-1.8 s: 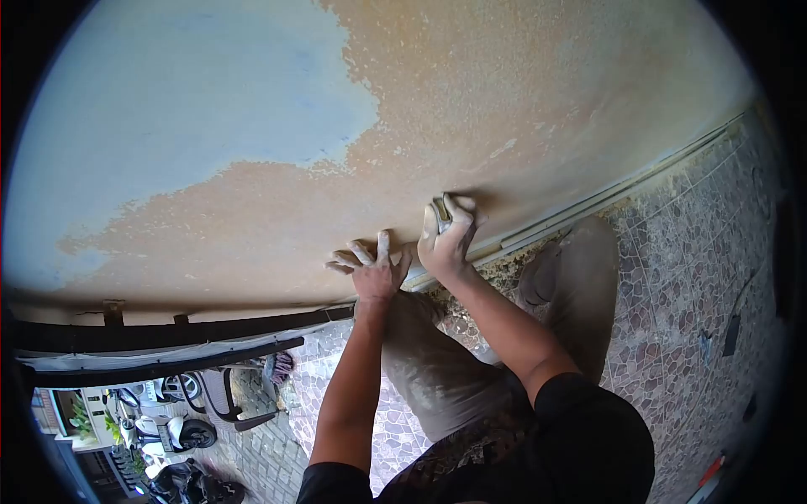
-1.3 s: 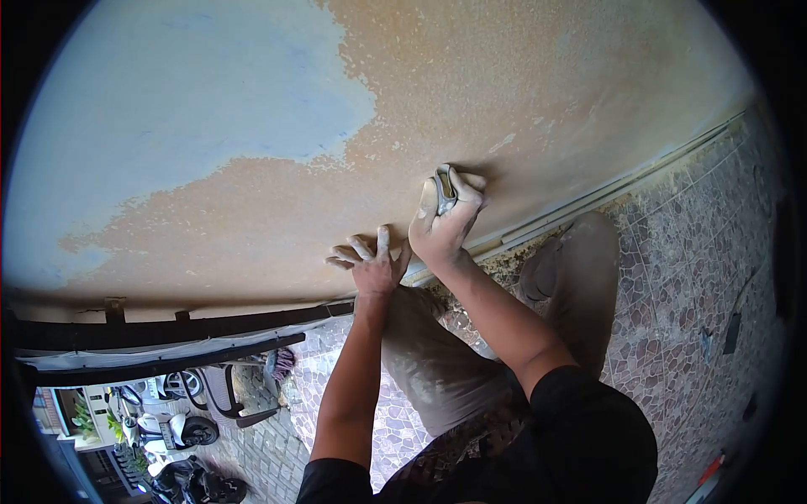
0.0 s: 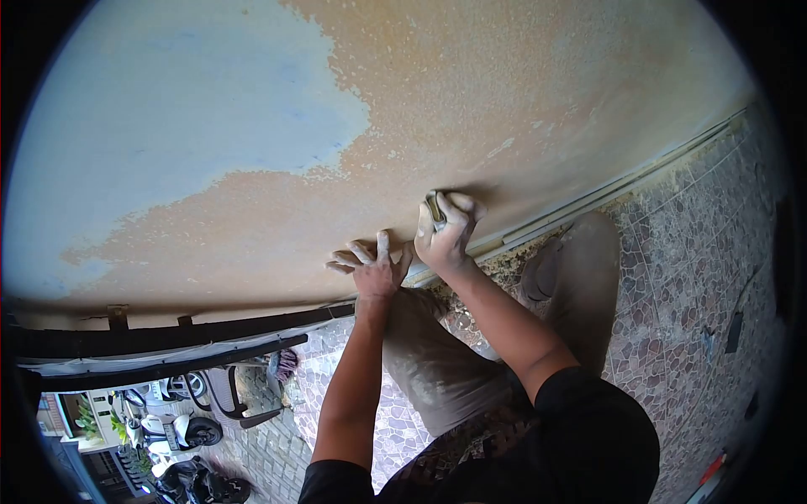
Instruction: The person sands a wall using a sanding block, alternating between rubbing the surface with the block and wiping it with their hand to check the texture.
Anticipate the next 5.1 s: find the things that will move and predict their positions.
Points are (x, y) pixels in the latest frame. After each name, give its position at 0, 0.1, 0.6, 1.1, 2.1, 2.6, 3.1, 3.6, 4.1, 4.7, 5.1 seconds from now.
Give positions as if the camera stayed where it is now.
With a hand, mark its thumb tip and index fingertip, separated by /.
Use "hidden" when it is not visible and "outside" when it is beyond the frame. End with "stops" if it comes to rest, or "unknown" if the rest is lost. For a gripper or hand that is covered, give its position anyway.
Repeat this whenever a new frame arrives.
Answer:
sanding block wrapped in gray sandpaper: (436, 209) (442, 228) (444, 227) (443, 215) (515, 185) (528, 174) (499, 185) (492, 182) (487, 185) (434, 220) (436, 206)
right hand: (427, 203)/(442, 196) (433, 223)/(442, 216) (434, 220)/(445, 211) (433, 208)/(444, 199) (547, 158)/(546, 163) (560, 144)/(559, 150) (526, 158)/(528, 163) (500, 158)/(517, 161) (478, 169)/(499, 167) (424, 211)/(436, 205) (422, 198)/(437, 191)

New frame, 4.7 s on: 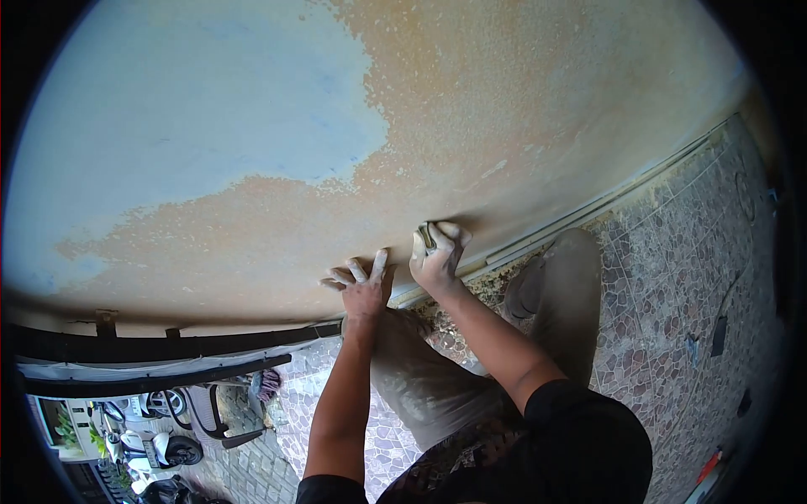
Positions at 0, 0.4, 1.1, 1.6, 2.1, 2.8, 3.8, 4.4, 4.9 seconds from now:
sanding block wrapped in gray sandpaper: (427, 238) (432, 223) (436, 216) (436, 214) (482, 263) (473, 262) stops
left hand: (391, 273)/(383, 250) (390, 269)/(379, 249) (391, 271)/(380, 249) (390, 274)/(378, 251) (392, 273)/(367, 244) (506, 188)/(494, 141) (412, 279)/(407, 239) (432, 284)/(424, 243) (435, 276)/(427, 239)
right hand: (418, 229)/(431, 223) (418, 216)/(434, 209) (419, 210)/(436, 202) (421, 207)/(439, 200) (475, 266)/(484, 255) (469, 235)/(474, 237) (480, 230)/(477, 236) (479, 232)/(478, 239) (474, 234)/(472, 240)

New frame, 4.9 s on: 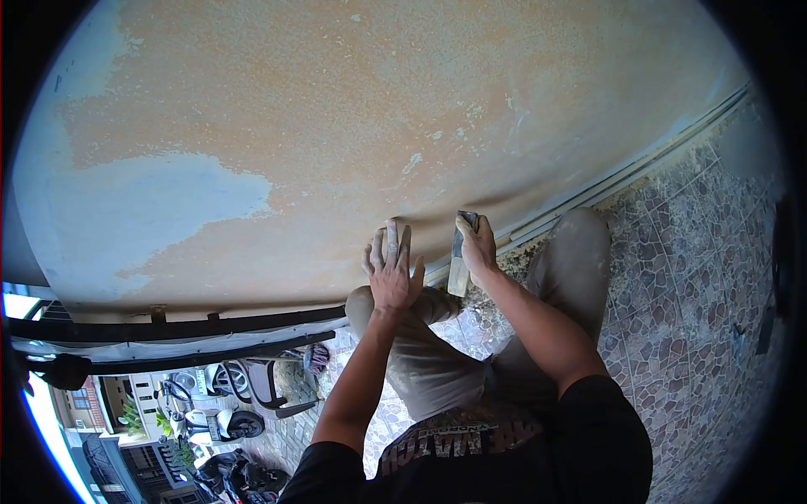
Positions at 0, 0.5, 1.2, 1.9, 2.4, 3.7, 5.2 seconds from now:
sanding block wrapped in gray sandpaper: (462, 251) (430, 262) (432, 255) (437, 254) (413, 237) (403, 235) (408, 224)
left hand: (420, 260)/(405, 227) (428, 267)/(429, 261) (442, 268)/(448, 268) (436, 274)/(426, 265) (369, 254)/(318, 253) (388, 248)/(333, 251) (390, 248)/(339, 245)
right hand: (460, 217)/(462, 222) (423, 231)/(418, 232) (432, 243)/(428, 230) (433, 241)/(436, 229) (404, 237)/(415, 224) (397, 226)/(399, 221) (402, 217)/(405, 213)

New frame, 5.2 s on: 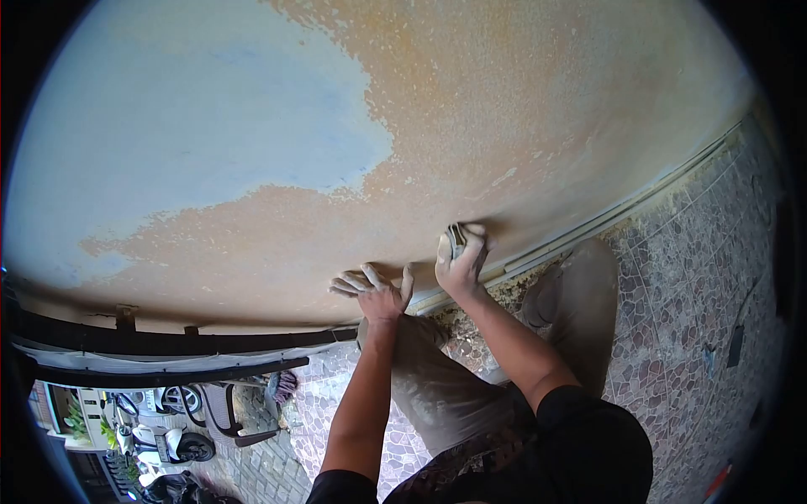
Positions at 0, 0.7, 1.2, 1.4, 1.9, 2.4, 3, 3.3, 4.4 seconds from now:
sanding block wrapped in gray sandpaper: (455, 242) (439, 238) (442, 249) (451, 234) (458, 215) (467, 262) (449, 246) (438, 256) (473, 221)
right hand: (447, 234)/(456, 230) (433, 230)/(444, 226) (437, 244)/(448, 239) (434, 225)/(448, 220) (442, 207)/(458, 202) (467, 245)/(486, 239) (438, 229)/(455, 225) (433, 248)/(446, 244) (460, 206)/(477, 211)

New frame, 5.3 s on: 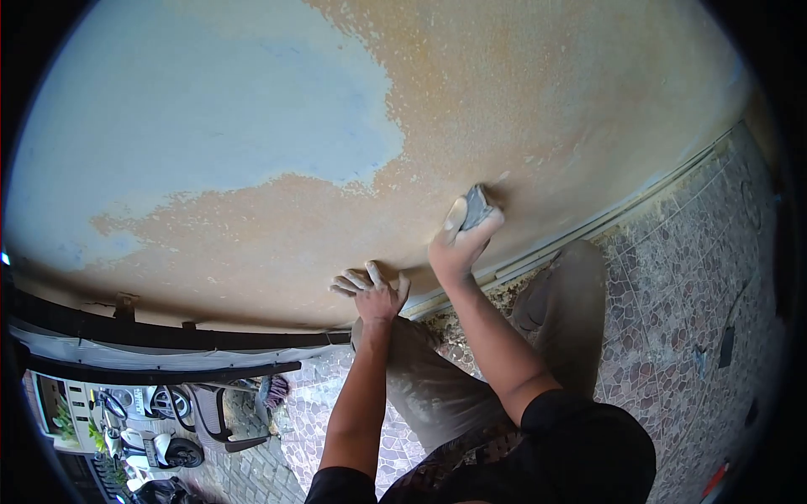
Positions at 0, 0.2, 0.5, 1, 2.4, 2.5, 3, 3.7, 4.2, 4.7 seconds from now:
sanding block wrapped in gray sandpaper: (472, 213) (444, 246) (453, 234) (442, 246) (511, 243) (512, 244) (520, 258) (535, 195) (556, 171) (555, 173)
left hand: (400, 275)/(364, 260) (403, 274)/(366, 257) (401, 274)/(362, 256) (403, 274)/(363, 257) (486, 234)/(487, 193) (470, 242)/(476, 203) (402, 276)/(395, 242) (410, 269)/(373, 250) (409, 272)/(370, 251) (415, 273)/(376, 254)
right hand: (457, 202)/(479, 200) (432, 235)/(450, 226) (441, 224)/(458, 218) (432, 239)/(450, 230) (513, 222)/(528, 212) (517, 220)/(530, 211) (528, 233)/(540, 224) (550, 170)/(555, 177) (577, 144)/(576, 154) (553, 155)/(562, 162)

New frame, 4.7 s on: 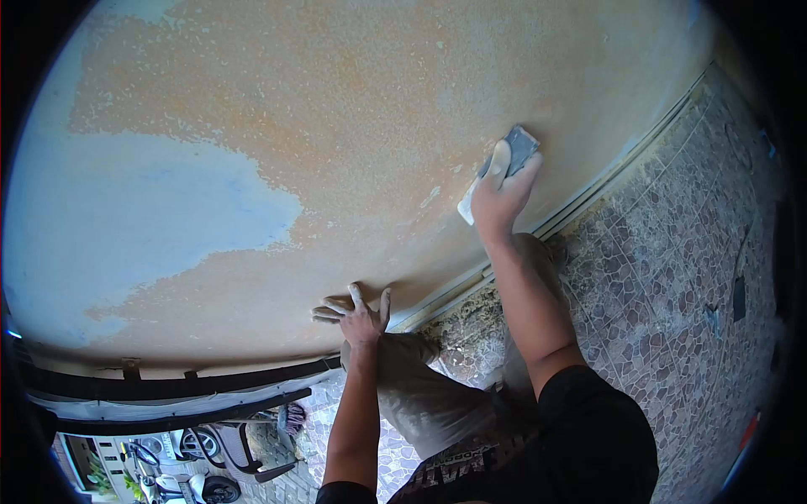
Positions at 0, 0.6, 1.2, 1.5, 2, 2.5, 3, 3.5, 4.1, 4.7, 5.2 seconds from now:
sanding block wrapped in gray sandpaper: (498, 173) (438, 248) (447, 214) (438, 249) (469, 233) (462, 243) (460, 234) (483, 213) (494, 206) (466, 226) (487, 199)
left hand: (389, 293)/(348, 281) (391, 291)/(353, 278) (390, 299)/(351, 280) (388, 296)/(355, 280) (396, 292)/(356, 273) (413, 261)/(352, 266) (405, 277)/(385, 257) (385, 282)/(379, 261) (386, 283)/(384, 262) (385, 283)/(385, 263) (389, 286)/(390, 264)
right hand: (490, 154)/(504, 158) (426, 240)/(440, 231) (434, 211)/(451, 204) (430, 242)/(444, 233) (483, 207)/(498, 208) (462, 227)/(475, 224) (473, 211)/(482, 210) (489, 192)/(498, 194) (497, 186)/(506, 188) (454, 220)/(472, 219) (482, 183)/(496, 186)

